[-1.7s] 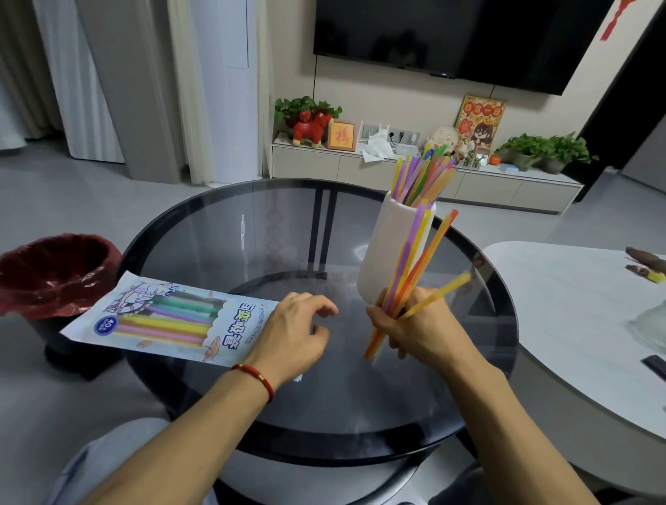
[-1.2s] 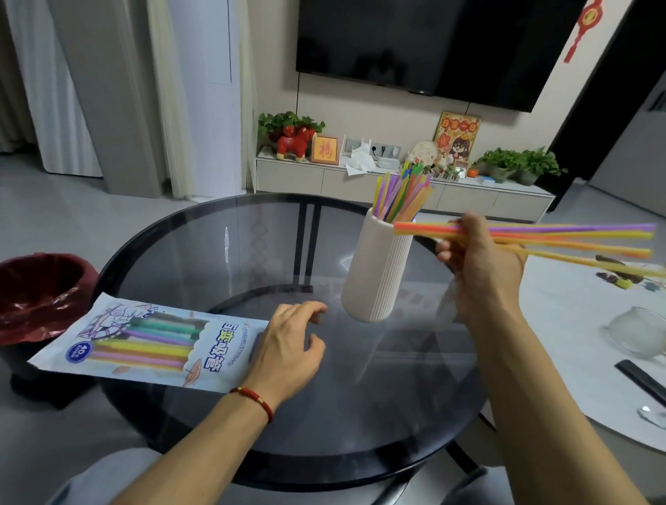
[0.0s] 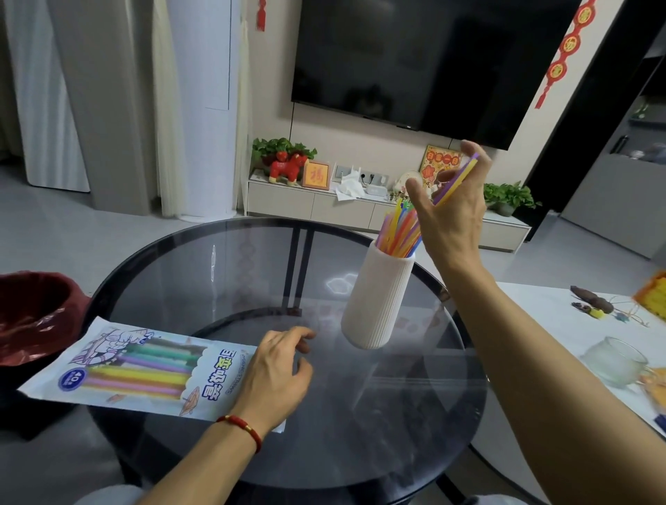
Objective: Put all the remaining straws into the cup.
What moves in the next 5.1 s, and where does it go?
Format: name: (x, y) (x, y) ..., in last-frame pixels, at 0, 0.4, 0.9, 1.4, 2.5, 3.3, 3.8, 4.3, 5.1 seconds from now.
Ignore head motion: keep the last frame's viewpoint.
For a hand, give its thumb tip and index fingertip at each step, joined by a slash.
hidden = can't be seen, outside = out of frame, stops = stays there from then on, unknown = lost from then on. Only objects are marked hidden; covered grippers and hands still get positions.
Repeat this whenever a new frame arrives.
bunch of purple, orange and yellow straws: (425, 211) (416, 225) (401, 240) hidden hidden hidden hidden hidden hidden
bunch of yellow and purple straws: hidden hidden hidden hidden (341, 347) (405, 343) (399, 325) (411, 317) (510, 206)
light blue plastic straw wrapper: (156, 373) (156, 373) (156, 373) (187, 370) (186, 360) (196, 362) stops
left hand: (303, 356)/(316, 332) (304, 357)/(317, 335) (301, 421)/(300, 339) (287, 412)/(300, 335) (263, 405)/(304, 330) (343, 376)/(347, 363) (330, 381)/(345, 332) (370, 379)/(375, 376) (427, 271)/(385, 221)
right hand: (410, 178)/(456, 150) (431, 172)/(497, 124) (418, 209)/(411, 189) (336, 351)/(323, 363) (388, 338)/(379, 338) (369, 334)/(360, 357) (380, 320)/(380, 345) (387, 317)/(384, 338) (456, 206)/(441, 221)

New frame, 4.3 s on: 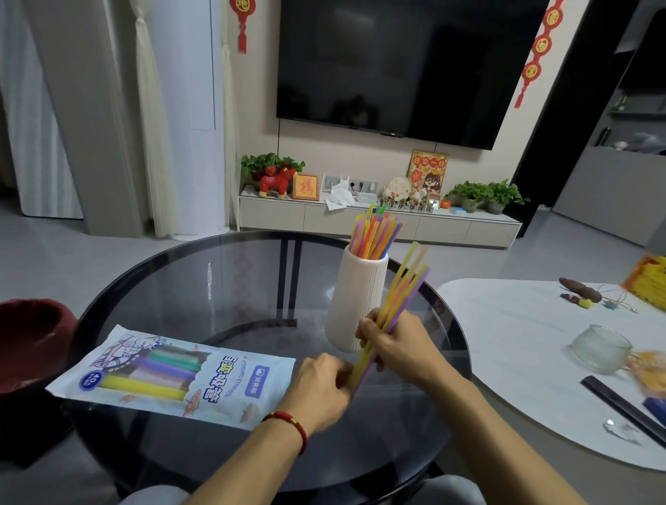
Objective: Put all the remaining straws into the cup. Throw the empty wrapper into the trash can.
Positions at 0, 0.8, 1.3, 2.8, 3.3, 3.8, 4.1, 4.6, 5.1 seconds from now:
bunch of yellow and purple straws: (387, 318) (469, 205) (391, 210) hidden hidden hidden hidden hidden hidden
bunch of green, blue and yellow straws: hidden hidden hidden (148, 372) (194, 345) (181, 320) (209, 327) (224, 347) (342, 334)
light blue plastic straw wrapper: (177, 378) (177, 378) (177, 378) (177, 378) (209, 347) (185, 319) (185, 299) (170, 291) (159, 351)
left hand: (350, 380)/(356, 378) (397, 271)/(356, 227) (386, 260)/(360, 248) (221, 375)/(229, 366) (228, 347)/(207, 380) (225, 319)/(237, 309) (238, 326)/(235, 302) (230, 339)/(231, 306) (199, 347)/(204, 340)
right hand: (364, 319)/(362, 339) (419, 208)/(406, 223) (354, 224)/(384, 217) (231, 435)/(270, 332) (268, 381)/(290, 321) (269, 347)/(286, 322) (297, 354)/(271, 366) (279, 359)/(273, 366) (389, 325)/(390, 325)

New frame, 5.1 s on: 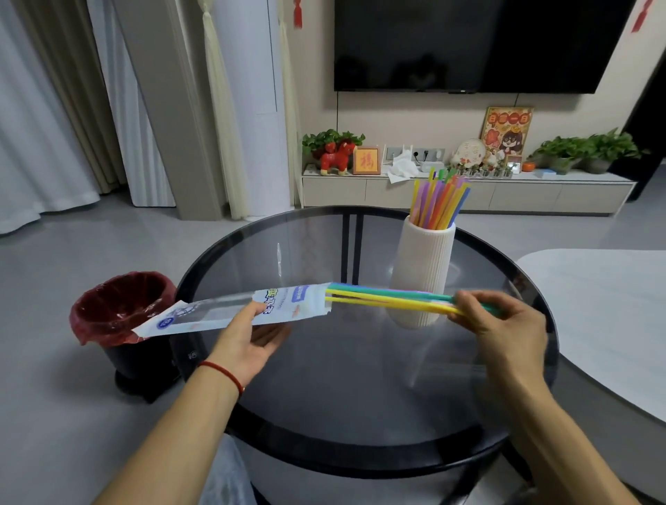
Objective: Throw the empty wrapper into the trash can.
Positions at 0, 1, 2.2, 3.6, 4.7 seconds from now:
bunch of green, blue and yellow straws: (406, 300) (454, 302) (458, 294) (449, 181) (449, 207)
light blue plastic straw wrapper: (239, 310) (292, 327) (292, 327) (292, 327) (265, 316)
left hand: (272, 309)/(276, 303) (429, 313)/(421, 313) (453, 354)/(454, 350) (457, 245)/(430, 214) (262, 342)/(255, 329)
right hand: (458, 293)/(460, 293) (461, 283)/(451, 286) (433, 295)/(445, 315) (433, 172)/(458, 138) (295, 341)/(332, 323)

